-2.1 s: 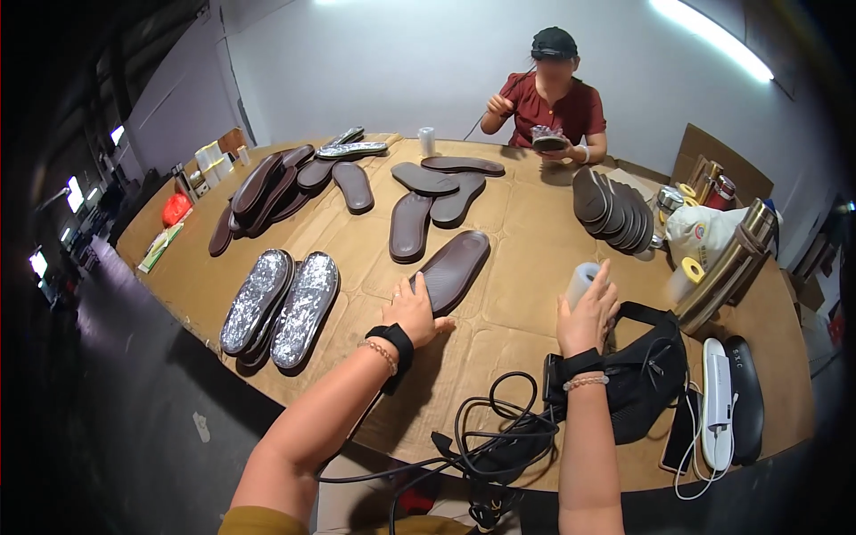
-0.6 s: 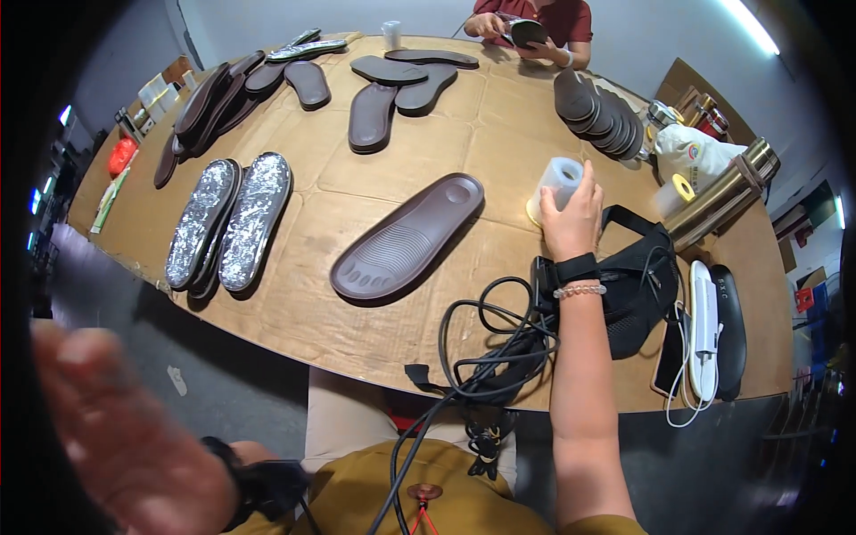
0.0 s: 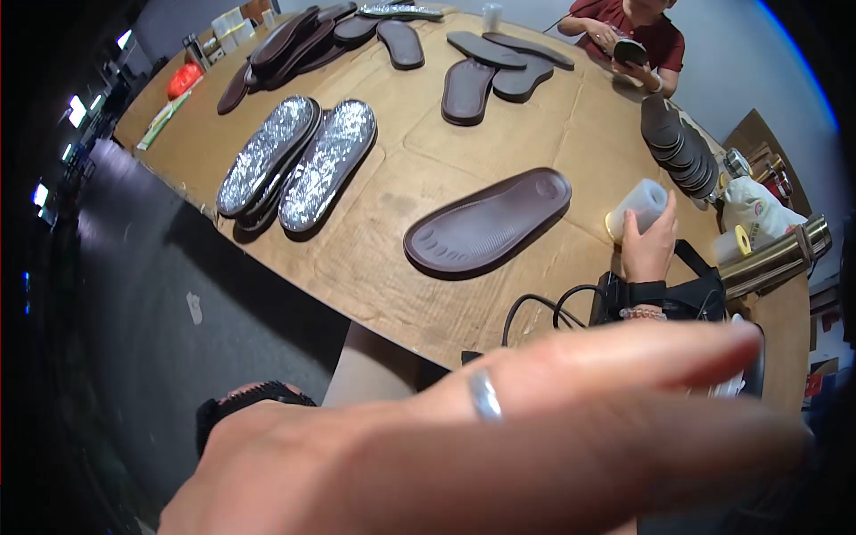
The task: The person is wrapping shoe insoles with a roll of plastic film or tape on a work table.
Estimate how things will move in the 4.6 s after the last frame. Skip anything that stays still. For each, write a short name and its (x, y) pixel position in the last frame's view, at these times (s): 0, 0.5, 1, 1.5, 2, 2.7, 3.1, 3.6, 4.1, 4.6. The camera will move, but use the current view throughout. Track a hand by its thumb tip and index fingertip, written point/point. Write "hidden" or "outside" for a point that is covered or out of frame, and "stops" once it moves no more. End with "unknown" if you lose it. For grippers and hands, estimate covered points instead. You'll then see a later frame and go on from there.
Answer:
roll of clear film with yellow tape edge: (635, 211) (615, 193) (619, 193) (608, 189) (608, 189) (608, 189) (608, 189) (608, 189) (614, 182) (492, 244)
right hand: (606, 184)/(653, 158) (610, 186)/(653, 161) (628, 201)/(672, 179) (659, 170)/(704, 149) (617, 170)/(642, 131) (629, 169)/(647, 136) (650, 191)/(667, 162) (639, 184)/(670, 158) (602, 171)/(658, 142) (511, 247)/(526, 195)

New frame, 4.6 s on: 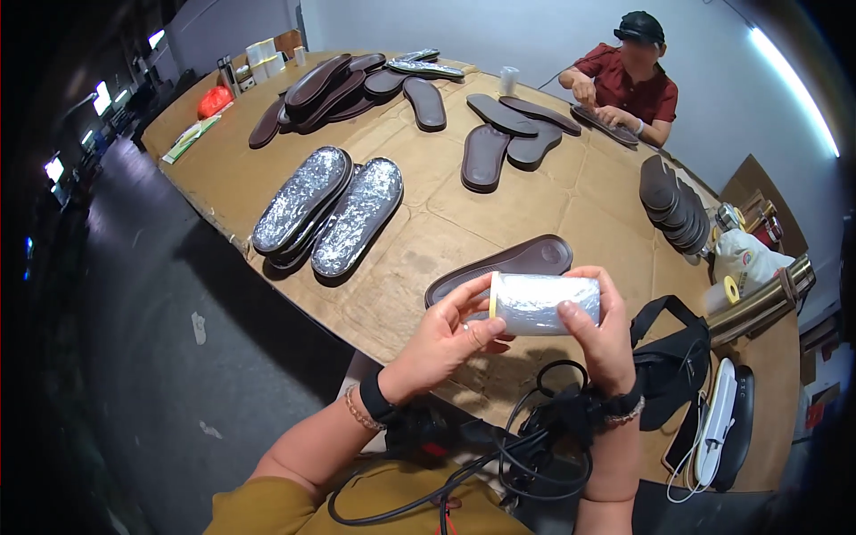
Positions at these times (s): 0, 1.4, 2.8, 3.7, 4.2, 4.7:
dark brown shoe sole: (502, 265) (502, 265) (497, 282) (445, 328) (428, 318) (428, 316)
roll of clear film with yellow tape edge: (544, 304) (516, 341) (565, 314) (537, 365) (509, 376) (523, 378)
left hand: (501, 326)/(495, 271) (492, 322)/(495, 311) (468, 277)/(454, 256) (359, 313)/(384, 293) (371, 287)/(389, 270) (357, 297)/(367, 278)
right hand: (560, 306)/(569, 271) (521, 334)/(524, 273) (563, 299)/(595, 252) (550, 346)/(564, 291) (510, 351)/(518, 307) (549, 347)/(542, 300)

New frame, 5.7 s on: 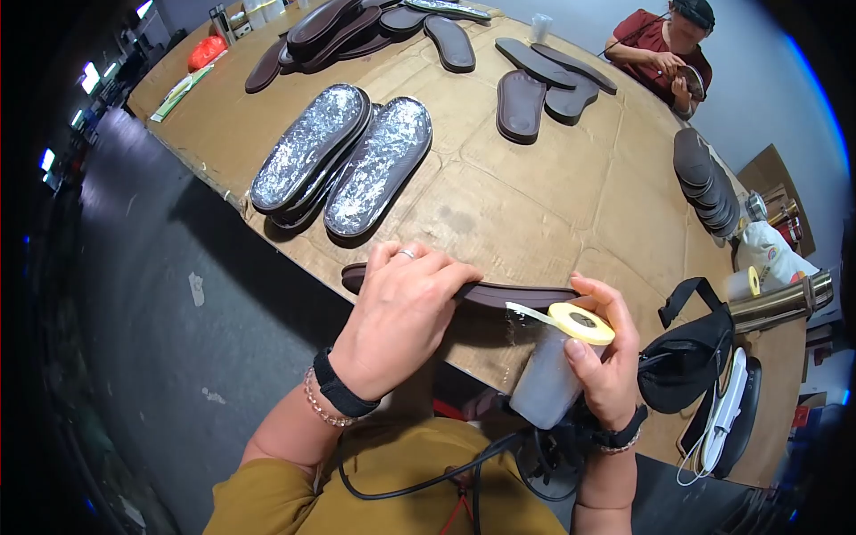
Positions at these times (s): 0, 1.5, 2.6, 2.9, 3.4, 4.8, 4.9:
dark brown shoe sole: (475, 292) (456, 292) (459, 290) (460, 290) (460, 297) stops
roll of clear film with yellow tape edge: (560, 364) (566, 346) (562, 356) (560, 367) (558, 389) (548, 394) (547, 394)
left hand: (446, 296)/(478, 273) (489, 301)/(480, 294) (489, 295)/(476, 293) (490, 298)/(476, 293) (487, 307)/(473, 303) (481, 316)/(471, 311) (482, 321)/(470, 315)
right hand: (561, 342)/(576, 284) (543, 343)/(573, 301) (542, 366)/(565, 307) (551, 368)/(563, 304) (556, 367)/(553, 325) (537, 379)/(544, 342) (536, 382)/(543, 344)

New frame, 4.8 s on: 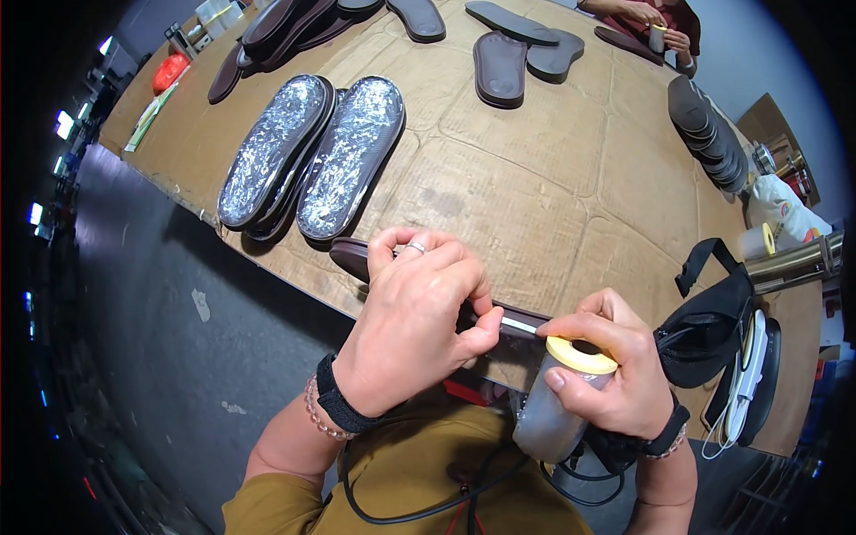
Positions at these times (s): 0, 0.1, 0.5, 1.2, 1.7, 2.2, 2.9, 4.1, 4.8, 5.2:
dark brown shoe sole: (457, 294) (459, 294) (458, 299) (454, 301) (452, 300) (454, 302) (452, 307) (450, 309) (451, 306) (429, 298)
roll of clear film with yellow tape edge: (563, 395) (561, 395) (561, 398) (560, 395) (560, 395) (560, 398) (560, 398) (562, 400) (581, 365) (582, 303)
left hand: (481, 312)/(468, 310) (483, 317)/(468, 314) (480, 322)/(464, 323) (475, 330)/(477, 314) (482, 350)/(495, 330) (475, 351)/(497, 332) (467, 342)/(489, 326) (448, 348)/(480, 329) (445, 333)/(471, 313) (428, 324)/(446, 306)
right hand: (550, 379)/(555, 335) (548, 382)/(554, 337) (546, 385)/(553, 342) (548, 382)/(552, 337) (547, 381)/(553, 336) (544, 382)/(551, 339) (544, 382)/(552, 342) (547, 382)/(553, 342) (572, 360)/(571, 305) (558, 313)/(549, 263)

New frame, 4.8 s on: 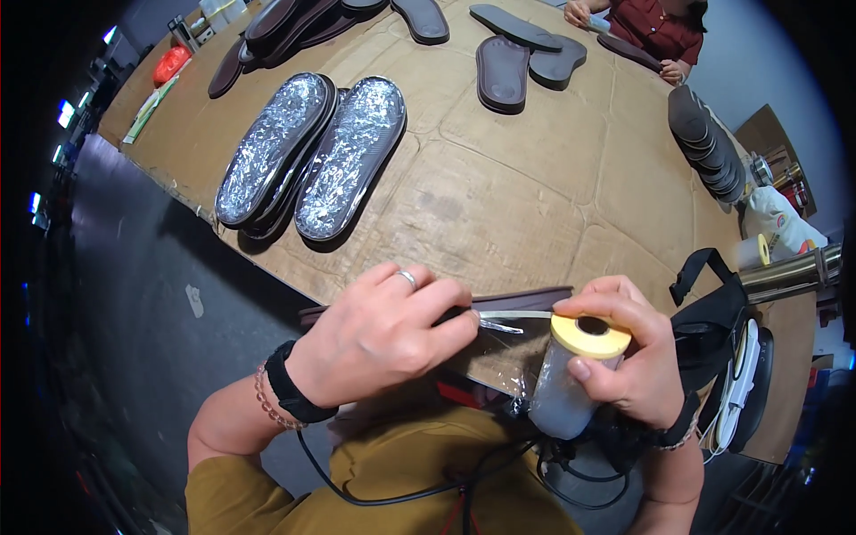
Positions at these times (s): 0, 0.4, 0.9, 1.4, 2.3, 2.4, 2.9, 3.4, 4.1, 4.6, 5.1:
dark brown shoe sole: (448, 310) (426, 303) (424, 304) (424, 303) (427, 304) (427, 305) (426, 306) (427, 306) hidden hidden (428, 304)
roll of clear film with yellow tape edge: (575, 372) (578, 311) (568, 305) (570, 302) (567, 305) (571, 308) (577, 311) (575, 305) (576, 297) (576, 295) (572, 291)
left hand: (441, 337)/(468, 318) (425, 328)/(443, 311) (429, 330)/(442, 314) (428, 332)/(444, 313) (429, 331)/(481, 298) stops
right hand: (567, 367)/(567, 312) (554, 320)/(547, 271) (554, 319)/(544, 285) (559, 319)/(546, 282) (559, 317)/(545, 279) (562, 321)/(548, 283) (572, 329)/(559, 288) (569, 319)/(557, 280) (565, 313)/(555, 274) (562, 311)/(554, 272) (558, 308)/(554, 273)

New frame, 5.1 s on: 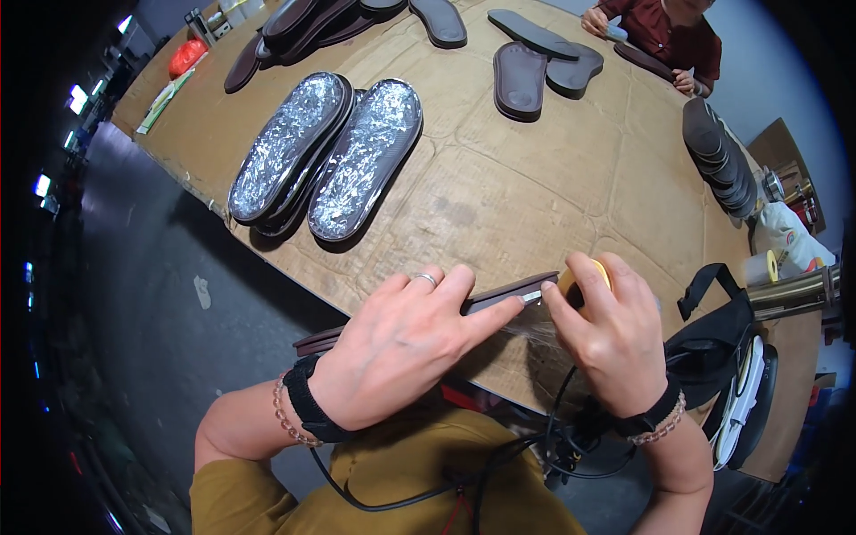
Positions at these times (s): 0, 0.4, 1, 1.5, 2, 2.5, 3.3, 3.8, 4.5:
dark brown shoe sole: (437, 310) (443, 300) (449, 274) (448, 277) (446, 280) (439, 279) (434, 284) (432, 283) (454, 292)
roll of clear film with yellow tape edge: (580, 302) (593, 293) (623, 272) (615, 272) (615, 279) (616, 335) (606, 352) (606, 349) (592, 343)
left hand: (455, 330)/(510, 301) (457, 322)/(520, 292) (447, 308)/(521, 276) unknown
right hand: (566, 319)/(563, 284) (575, 301)/(578, 264) (585, 269)/(607, 237) (584, 254)/(604, 231) (585, 258)/(601, 236) (588, 295)/(595, 259) (587, 323)/(585, 278) (584, 306)/(599, 275) (585, 285)/(568, 257)

